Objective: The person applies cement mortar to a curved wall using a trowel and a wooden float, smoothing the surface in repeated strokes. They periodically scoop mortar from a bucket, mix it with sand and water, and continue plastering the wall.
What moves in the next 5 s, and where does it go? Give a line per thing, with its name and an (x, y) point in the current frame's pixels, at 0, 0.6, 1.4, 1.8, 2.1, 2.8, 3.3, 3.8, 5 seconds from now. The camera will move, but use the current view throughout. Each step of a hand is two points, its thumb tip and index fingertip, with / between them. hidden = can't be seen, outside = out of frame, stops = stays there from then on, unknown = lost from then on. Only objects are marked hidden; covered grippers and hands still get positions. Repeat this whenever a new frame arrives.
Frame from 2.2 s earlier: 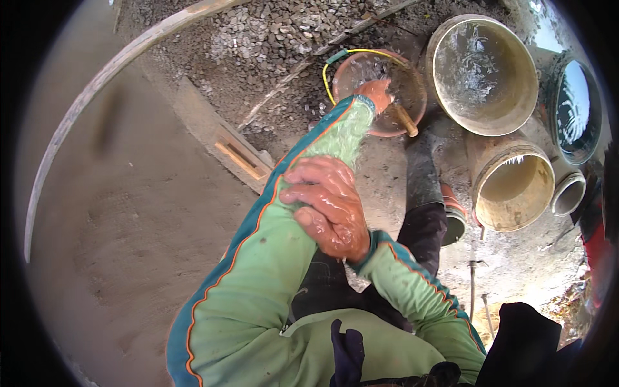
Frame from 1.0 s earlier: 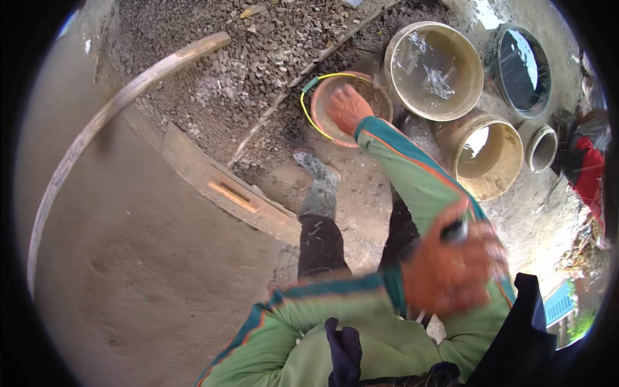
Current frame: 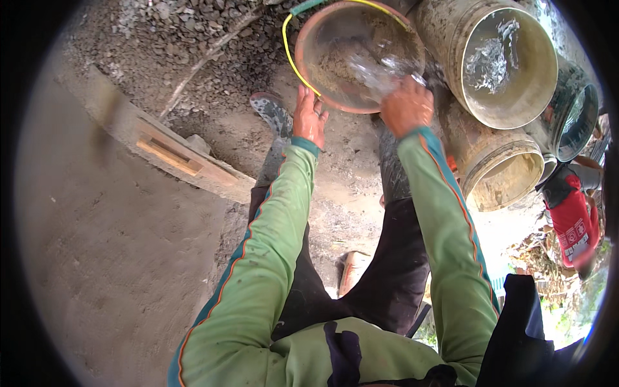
trowel with wooden handle: (368, 81) (350, 80) (413, 73) (355, 92) (367, 75) (422, 69) (349, 45) (407, 86) (351, 88)
left hand: (309, 91)/(303, 86) (320, 88)/(320, 80) (322, 89)/(320, 84) (316, 88)/(321, 92) (319, 78)/(324, 78) (296, 76)/(322, 73) (281, 77)/(328, 73) (327, 91)/(318, 77) (322, 84)/(301, 76)
right hand: (390, 91)/(395, 82) (353, 94)/(357, 96) (411, 79)/(421, 76) (355, 108)/(353, 103) (387, 92)/(360, 84) (409, 91)/(413, 82) (350, 74)/(367, 65) (400, 102)/(400, 101) (458, 71)/(449, 67)

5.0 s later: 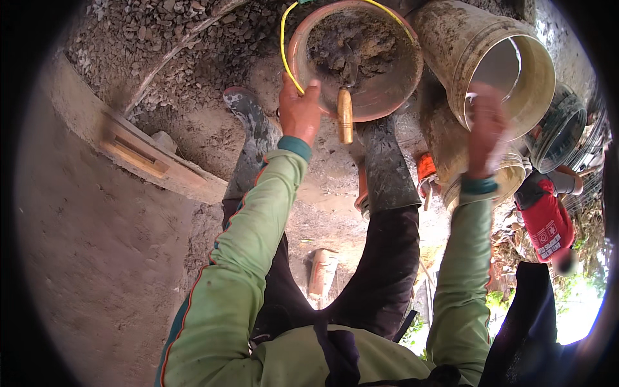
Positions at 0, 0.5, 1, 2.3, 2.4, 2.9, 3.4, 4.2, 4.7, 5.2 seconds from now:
orange bucket with yellow handle: (355, 61) (354, 58) (351, 63) (361, 65) (358, 66) (364, 67) (368, 70) (364, 73) (364, 74) (357, 73)
trowel with wooden handle: (345, 89) (372, 93) (396, 97) (350, 97) (340, 94) (364, 86) (362, 85) (358, 84) (366, 86) (361, 107)
left hand: (314, 81)/(290, 69) (365, 63)/(379, 64) (272, 63)/(276, 62) (306, 89)/(304, 93) (302, 90)/(300, 93) (313, 88)/(316, 85) (310, 98)/(309, 99) (291, 89)/(304, 87) (285, 89)/(307, 88) (274, 90)/(305, 90)
right hand: (468, 89)/(456, 82) (435, 109)/(412, 93) (386, 105)/(399, 101) (341, 111)/(343, 109) (339, 103)/(333, 103) (365, 90)/(361, 90) (400, 93)/(406, 93) (356, 94)/(354, 101) (359, 113)/(370, 110) (350, 122)/(360, 125)

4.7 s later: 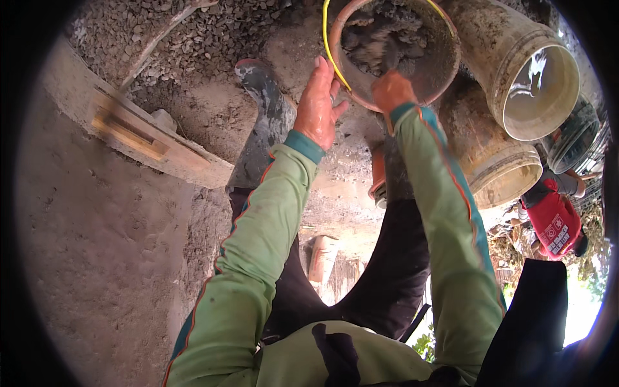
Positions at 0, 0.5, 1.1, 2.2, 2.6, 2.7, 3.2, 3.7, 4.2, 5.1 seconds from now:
orange bucket with yellow handle: (394, 52) (385, 50) (395, 38) (395, 38) (396, 42) (399, 42) (390, 36) (400, 36) (399, 36) (377, 47)
trowel with wooden handle: (390, 66) (388, 87) (385, 60) (382, 85) (423, 71) (411, 70) (381, 48) (409, 42) (389, 40) (432, 85)
left hand: (316, 61)/(333, 63) (302, 62)/(330, 66) (306, 65)/(352, 79) (299, 50)/(323, 57) (304, 40)/(314, 52) (305, 37)/(317, 51) (331, 23)/(322, 35) (297, 42)/(328, 50) (292, 47)/(325, 55) (305, 90)/(295, 70)
right hand: (382, 93)/(393, 91) (378, 102)/(386, 105) (391, 83)/(396, 79) (395, 78)/(400, 87) (423, 82)/(433, 80) (402, 89)/(410, 83) (394, 59)/(375, 53) (405, 65)/(409, 60) (385, 69)/(389, 62) (411, 88)/(416, 94)

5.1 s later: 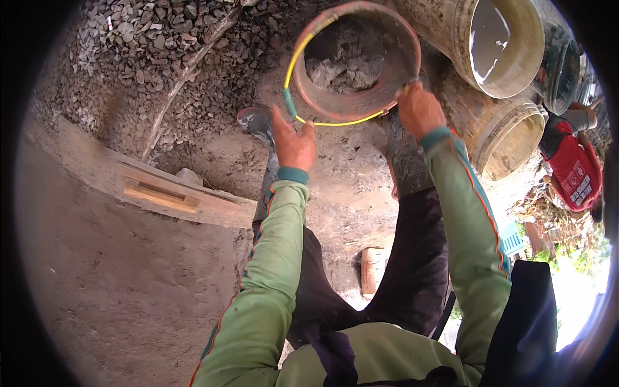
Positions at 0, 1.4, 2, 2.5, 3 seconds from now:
orange bucket with yellow handle: (356, 62) (347, 62) (336, 70) stops
trowel with wooden handle: (413, 81) hidden (340, 92) (360, 87) (355, 69)
left hand: (303, 121)/(289, 105) (301, 114)/(317, 120) (272, 113)/(288, 113) (282, 117)/(295, 118) (281, 116)/(297, 116)
right hand: (396, 91)/(402, 95) (329, 69)/(337, 73) (347, 104)/(359, 103) (361, 90)/(370, 94) (352, 84)/(359, 83)

